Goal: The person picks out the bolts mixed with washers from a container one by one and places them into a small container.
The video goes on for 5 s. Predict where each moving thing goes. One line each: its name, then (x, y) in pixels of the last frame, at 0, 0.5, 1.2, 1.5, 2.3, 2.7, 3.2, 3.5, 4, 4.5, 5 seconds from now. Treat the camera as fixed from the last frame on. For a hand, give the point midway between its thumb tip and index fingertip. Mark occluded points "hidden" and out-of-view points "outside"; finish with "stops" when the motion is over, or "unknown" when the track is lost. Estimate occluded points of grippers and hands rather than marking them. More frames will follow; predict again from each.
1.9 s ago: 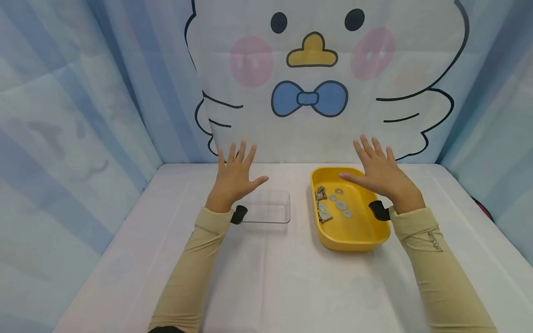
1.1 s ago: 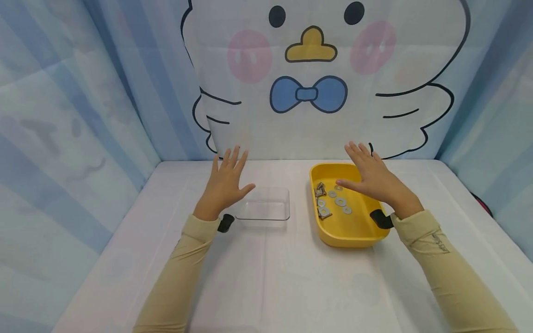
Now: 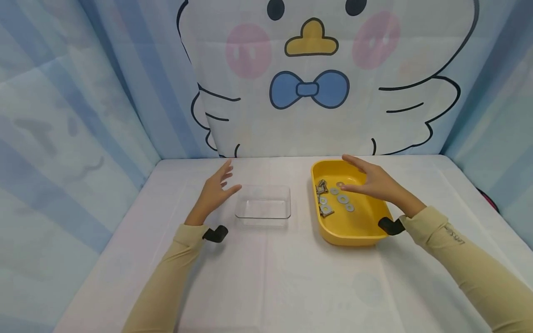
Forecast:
left hand: (238, 172) (236, 182) (240, 192) stops
right hand: (341, 172) (339, 175) (329, 185) (328, 194) (328, 211) stops

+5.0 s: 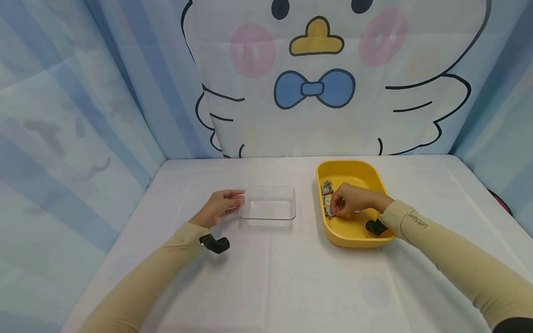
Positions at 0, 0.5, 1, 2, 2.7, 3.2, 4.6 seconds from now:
silver metal bolt: (333, 216) (334, 212) (334, 197) (328, 175) (303, 161) (288, 164) (272, 182)
right hand: (336, 214) (336, 210) (336, 199) (333, 179) (311, 166) (297, 167) (280, 181)

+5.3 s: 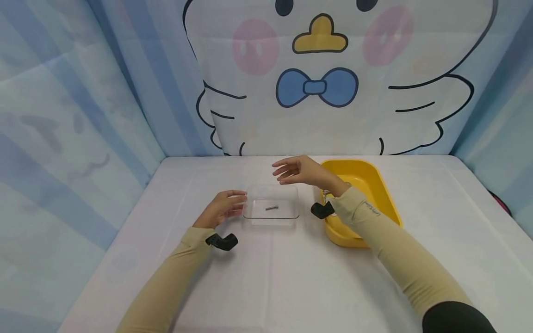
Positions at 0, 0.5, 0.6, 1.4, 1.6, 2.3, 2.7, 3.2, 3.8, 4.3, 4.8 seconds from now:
right hand: (278, 175) (281, 177) (282, 178) (296, 179) (304, 179) (334, 181) (335, 182) (332, 186) (331, 189) (334, 192) (332, 194)

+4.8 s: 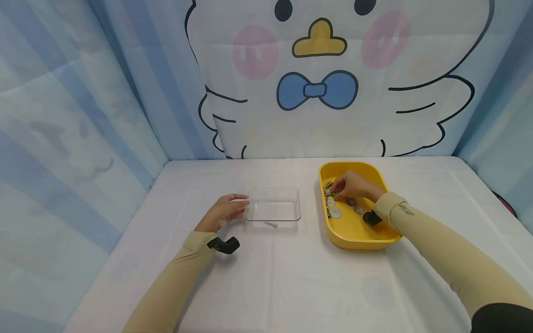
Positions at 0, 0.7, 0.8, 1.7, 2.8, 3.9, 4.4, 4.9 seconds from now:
silver metal bolt: (332, 194) (332, 192) (332, 191) (335, 187) (331, 161) (284, 168) (277, 183) (280, 191)
right hand: (334, 196) (333, 189) (333, 188) (335, 181) (335, 157) (292, 166) (283, 179) (285, 188)

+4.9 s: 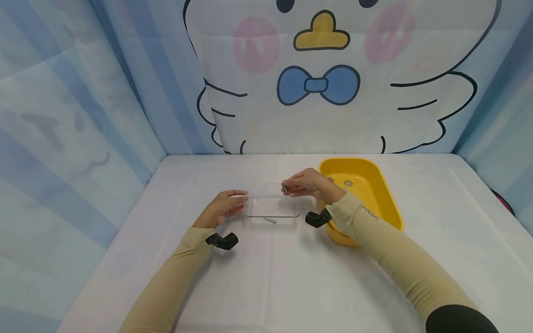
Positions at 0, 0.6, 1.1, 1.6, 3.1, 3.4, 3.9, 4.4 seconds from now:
silver metal bolt: (284, 190) (262, 214) stops
right hand: (285, 184) (284, 184) (286, 178) (299, 174) (335, 195) (334, 197) (331, 199) (330, 202)

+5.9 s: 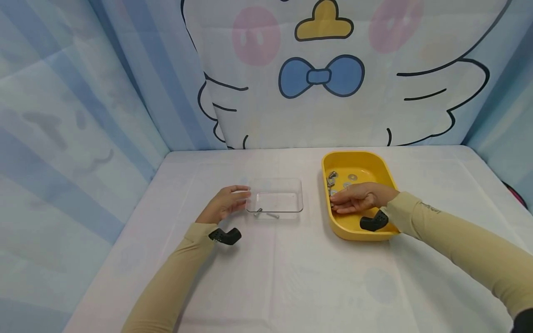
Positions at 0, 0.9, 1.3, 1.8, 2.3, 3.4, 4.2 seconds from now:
silver metal bolt: (334, 205) (339, 192) (346, 175) (350, 163) (342, 158) (301, 151) (283, 171)
right hand: (333, 199) (340, 187) (349, 170) (355, 158) (343, 155) (302, 150) (284, 168)

